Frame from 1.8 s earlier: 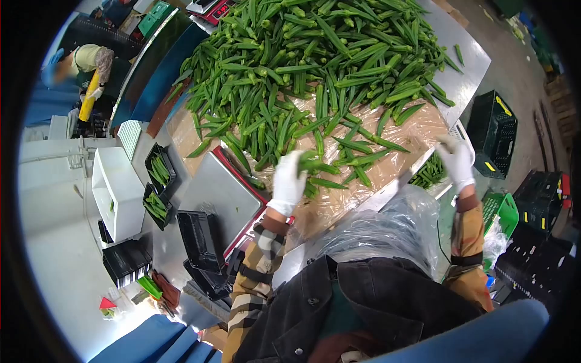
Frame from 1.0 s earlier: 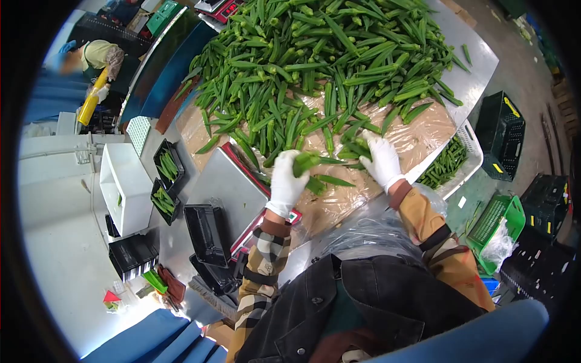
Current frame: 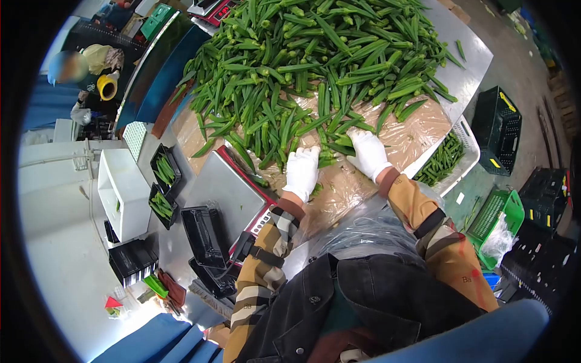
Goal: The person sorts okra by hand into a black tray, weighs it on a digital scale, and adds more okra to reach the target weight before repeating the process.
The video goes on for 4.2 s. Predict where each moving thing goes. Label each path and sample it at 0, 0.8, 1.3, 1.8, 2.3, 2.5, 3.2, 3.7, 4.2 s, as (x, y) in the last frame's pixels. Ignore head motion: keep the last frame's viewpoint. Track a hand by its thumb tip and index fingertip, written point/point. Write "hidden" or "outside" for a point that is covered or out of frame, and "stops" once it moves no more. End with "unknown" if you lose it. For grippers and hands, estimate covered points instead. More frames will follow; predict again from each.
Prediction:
black plastic tray: (205, 236) (205, 236) (205, 236) (205, 236) (205, 236) (202, 230) (205, 223) (159, 171) (159, 169)
bunch of okra: (330, 152) (220, 208) (203, 237) (203, 237) (203, 237) (200, 231) (203, 225) (158, 172) (157, 170)
left hand: (314, 166)/(315, 151) (208, 225)/(197, 205) (182, 250)/(174, 237) (185, 274)/(181, 268) (203, 266)/(207, 267) (205, 256)/(209, 260) (205, 252)/(202, 250) (161, 194)/(161, 192) (187, 262)/(189, 260)
right hand: (351, 155)/(352, 133) (219, 225)/(217, 206) (199, 235)/(201, 220) (183, 167)/(189, 159) (342, 167)/(350, 165) (341, 167)/(348, 166) (341, 165)/(351, 165) (340, 163)/(350, 166) (312, 177)/(320, 170)

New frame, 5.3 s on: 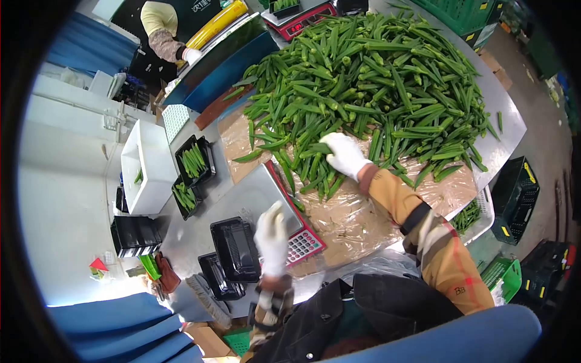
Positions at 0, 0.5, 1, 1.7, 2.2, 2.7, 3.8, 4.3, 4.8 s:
bunch of okra: hidden hidden hidden hidden (351, 182) (358, 176) (351, 183) (334, 209) (366, 213)
left hand: (281, 217)/(279, 205) (358, 193)/(357, 173) (360, 204)/(359, 193) (411, 228)/(417, 200) (353, 193)/(355, 178) (373, 185)/(371, 176) (359, 192)/(357, 178) (345, 218)/(341, 203) (368, 225)/(368, 212)
right hand: (329, 153)/(321, 143) (389, 180)/(380, 175) (422, 208)/(419, 199) (419, 206)/(418, 198) (411, 180)/(420, 170) (409, 177)/(413, 167) (424, 201)/(433, 186) (422, 199)/(429, 189) (409, 192)/(422, 172)

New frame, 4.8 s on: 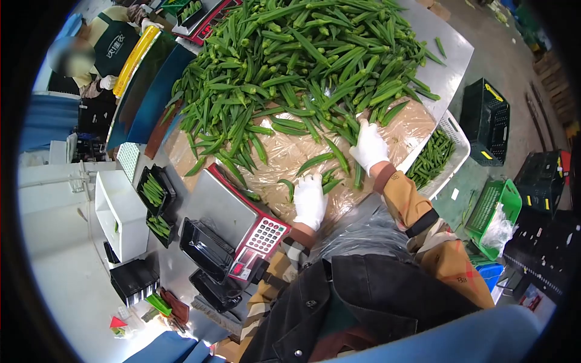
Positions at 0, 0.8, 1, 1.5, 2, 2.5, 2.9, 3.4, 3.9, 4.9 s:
black plastic tray: (207, 249) (207, 249) (207, 249) (207, 249) (207, 249) (207, 249) (207, 249) (207, 249) (202, 247) (196, 260)
bunch of okra: (322, 181) (293, 176) (312, 182) (192, 251) (207, 250) (207, 250) (207, 250) (207, 250) (203, 247) (198, 261)
okra pod: hidden hidden hidden hidden hidden hidden (339, 169) (339, 169) (349, 162) (275, 264)
left hand: (324, 193)/(318, 180) (302, 180)/(297, 169) (311, 194)/(303, 177) (179, 262)/(178, 250) (186, 278)/(180, 273) (194, 291)/(191, 285) (197, 278)/(192, 271) (194, 290)/(191, 286) (217, 254)/(210, 255) (291, 264)/(285, 262)
right hand: (356, 146)/(363, 121) (347, 176)/(346, 163) (314, 190)/(316, 169) (190, 265)/(192, 238) (314, 167)/(313, 144) (244, 221)/(235, 199) (271, 206)/(262, 196) (356, 187)/(356, 177) (359, 169)/(364, 165) (261, 241)/(250, 230)

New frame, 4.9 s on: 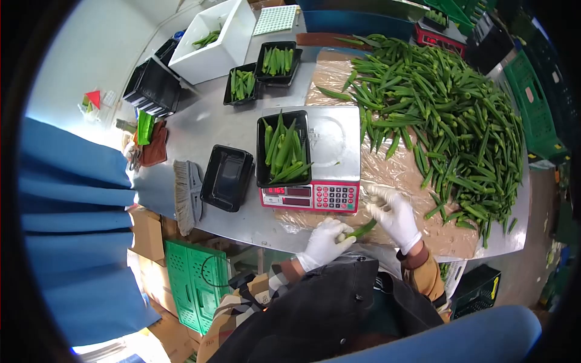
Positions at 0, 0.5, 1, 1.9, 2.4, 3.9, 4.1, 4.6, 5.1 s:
black plastic tray: (283, 149) (283, 149) (285, 149) (238, 82) stops
black plastic tray: (227, 178) (227, 178) (227, 178) (227, 178) (223, 176) (286, 126) stops
bunch of okra: (284, 152) (284, 152) (287, 153) (238, 81) stops
okra pod: (361, 230) (283, 169) (291, 172) hidden hidden hidden hidden hidden hidden
left hand: (353, 240)/(350, 234) (300, 189)/(298, 190) (279, 165)/(268, 165) (223, 104)/(218, 99) (234, 193)/(230, 190) (404, 207)/(421, 181) (397, 211)/(412, 194) (412, 230)/(429, 213) (404, 197)/(411, 189)
right hand: (372, 204)/(371, 188) (428, 271)/(427, 270) (410, 250)/(418, 240) (415, 244)/(418, 240) (437, 215)/(451, 204) (413, 215)/(427, 194) (396, 217)/(411, 196) (432, 247)/(438, 237) (422, 235)/(436, 227)

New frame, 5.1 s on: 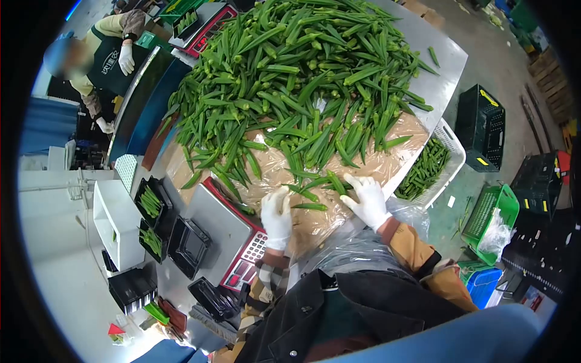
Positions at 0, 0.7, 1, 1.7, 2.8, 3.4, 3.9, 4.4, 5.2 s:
black plastic tray: (188, 246) (188, 246) (188, 246) (188, 246) (188, 246) (191, 249) (210, 237) (173, 215) (153, 198)
bunch of okra: hidden (325, 139) (329, 139) (304, 183) (178, 252) (191, 242) (205, 243) (173, 214) (152, 199)
left hand: (289, 200)/(286, 188) (311, 147)/(296, 121) (320, 155)/(307, 134) (308, 201)/(293, 176) (183, 300)/(181, 289) (190, 279)/(186, 275) (206, 269)/(203, 260) (175, 250)/(171, 241) (182, 288)/(182, 286)
right hand: (344, 198)/(347, 178) (349, 150)/(370, 131) (342, 151)/(362, 119) (317, 199)/(313, 170) (190, 206)/(186, 202) (229, 201)/(225, 199) (206, 235)/(188, 241) (232, 184)/(217, 177) (319, 176)/(311, 168)

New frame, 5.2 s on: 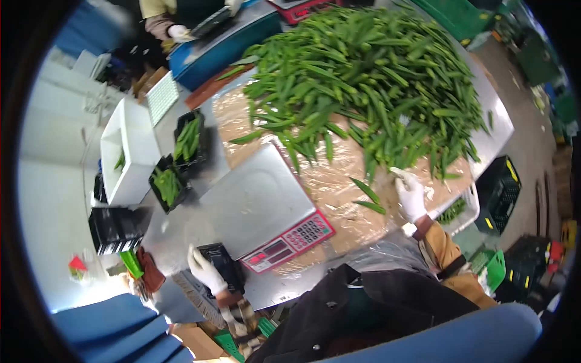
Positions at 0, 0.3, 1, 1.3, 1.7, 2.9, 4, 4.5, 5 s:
black plastic tray: (219, 267) (215, 268) (217, 269) (216, 269) (216, 269) (214, 273) (233, 232) (250, 229) (250, 229)
left hand: (194, 251)/(192, 247) (226, 268)/(227, 268) (222, 271)/(225, 268) (226, 270)/(223, 269) (230, 278)/(228, 274) (224, 282)/(219, 276) (255, 251)/(241, 238) (385, 148)/(390, 124) (370, 202)/(373, 192)
right hand: (398, 181)/(394, 171) (369, 208)/(371, 188) (440, 178)/(442, 168) (434, 171)/(434, 165) (419, 154)/(426, 158) (416, 169)/(419, 166) (410, 199)/(411, 190) (400, 153)/(395, 141) (446, 180)/(447, 172)

